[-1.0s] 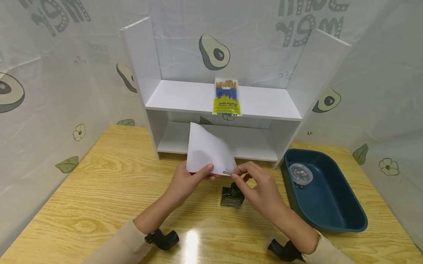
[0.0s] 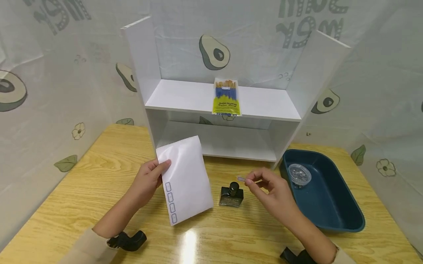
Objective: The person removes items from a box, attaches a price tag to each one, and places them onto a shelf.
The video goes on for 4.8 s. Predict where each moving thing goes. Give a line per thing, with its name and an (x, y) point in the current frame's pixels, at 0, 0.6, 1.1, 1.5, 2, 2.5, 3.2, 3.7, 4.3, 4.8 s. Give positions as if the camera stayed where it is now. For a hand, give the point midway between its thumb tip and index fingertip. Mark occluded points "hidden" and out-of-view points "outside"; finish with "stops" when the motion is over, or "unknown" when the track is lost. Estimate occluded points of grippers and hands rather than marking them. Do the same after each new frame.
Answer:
white label sheet: (185, 180) (184, 213) (183, 219) stops
small blue-bordered price tag: (241, 179) (241, 192) (235, 202) (233, 205) (233, 206) (231, 205) stops
small blue-bordered price tag: (168, 187) (166, 213) (164, 218) stops
left hand: (178, 165) (176, 196) (173, 200) (199, 186) (229, 193) (234, 198) (232, 199) stops
right hand: (251, 182) (249, 194) (244, 203) (241, 207) (241, 207) (239, 208) (238, 207) (243, 205) (238, 196) (238, 196)

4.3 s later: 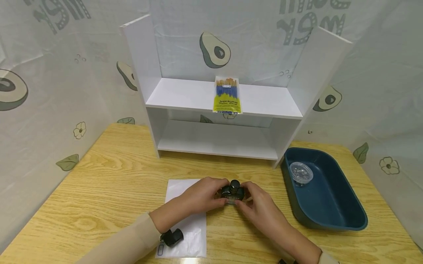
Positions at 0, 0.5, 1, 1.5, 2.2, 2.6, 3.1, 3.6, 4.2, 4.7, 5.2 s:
black perfume bottle: (233, 193) (232, 192) (231, 193) (231, 193) (230, 192) (221, 177) (202, 146) (194, 139) stops
small blue-bordered price tag: (231, 202) (230, 201) (230, 201) (230, 201) (229, 200) (220, 185) (201, 154) (193, 146) stops
left hand: (233, 196) (231, 197) (188, 151) (149, 125) (157, 126) stops
right hand: (239, 195) (239, 195) (239, 194) (239, 195) (237, 193) (230, 178) (212, 149) (203, 139) (201, 139) (202, 138) (222, 157)

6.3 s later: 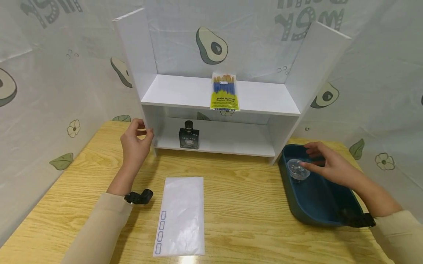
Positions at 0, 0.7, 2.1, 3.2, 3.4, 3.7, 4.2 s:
white label sheet: (181, 215) (181, 215) (181, 215) (181, 215) (181, 215) (182, 215) (185, 224)
clear round container of pins: (298, 170) (298, 169) (273, 181) (237, 190) stops
small blue-bordered price tag: (163, 216) (163, 216) (163, 216) (163, 216) (163, 216) (163, 216) (165, 228)
left hand: (154, 127) (154, 127) (153, 128) (167, 164) (183, 179) (189, 187) (193, 193)
right hand: (306, 155) (299, 169) (272, 180) (237, 190) (237, 190) (238, 190) (242, 172)

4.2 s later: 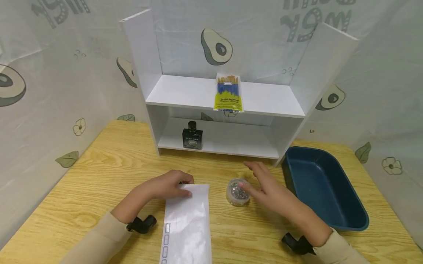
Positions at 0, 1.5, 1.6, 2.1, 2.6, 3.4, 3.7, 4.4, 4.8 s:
white label sheet: (187, 224) (213, 149) (212, 149) (200, 149) (205, 150) (208, 146) (210, 148) (196, 200) (192, 213)
small blue-bordered price tag: (167, 228) (221, 169) (222, 169) (226, 171) (225, 171) (224, 175) (228, 177) (246, 182) (244, 197)
left hand: (196, 193) (222, 166) (223, 166) (226, 169) (226, 167) (216, 159) (209, 160) (193, 184) (182, 197)
right hand: (245, 173) (251, 161) (245, 165) (233, 172) (234, 174) (234, 179) (237, 181) (255, 185) (254, 199)

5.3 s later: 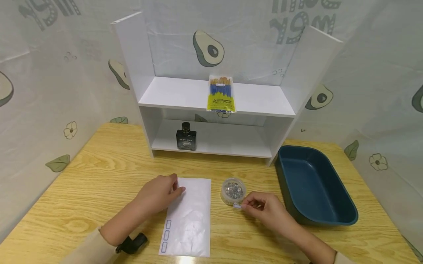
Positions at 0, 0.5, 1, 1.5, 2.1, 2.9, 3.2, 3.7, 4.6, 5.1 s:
clear round container of pins: (233, 191) (233, 191) (234, 191) (234, 191) (235, 190) (235, 191) (233, 192) (231, 193) (229, 195) (237, 174)
left hand: (185, 192) (225, 191) (233, 191) (235, 191) (235, 190) (235, 192) (235, 193) (232, 190) (149, 118) (150, 120)
right hand: (246, 208) (244, 208) (243, 207) (242, 208) (246, 204) (242, 191) (240, 189) (237, 191) (235, 194) (243, 175)

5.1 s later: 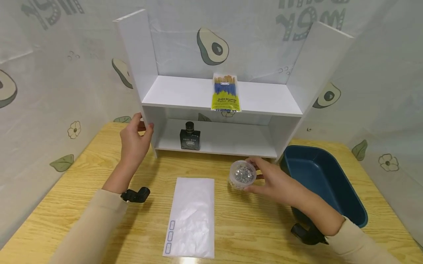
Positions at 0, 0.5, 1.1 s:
clear round container of pins: (242, 175) (247, 147) (244, 142)
right hand: (248, 176) (253, 147) (251, 141)

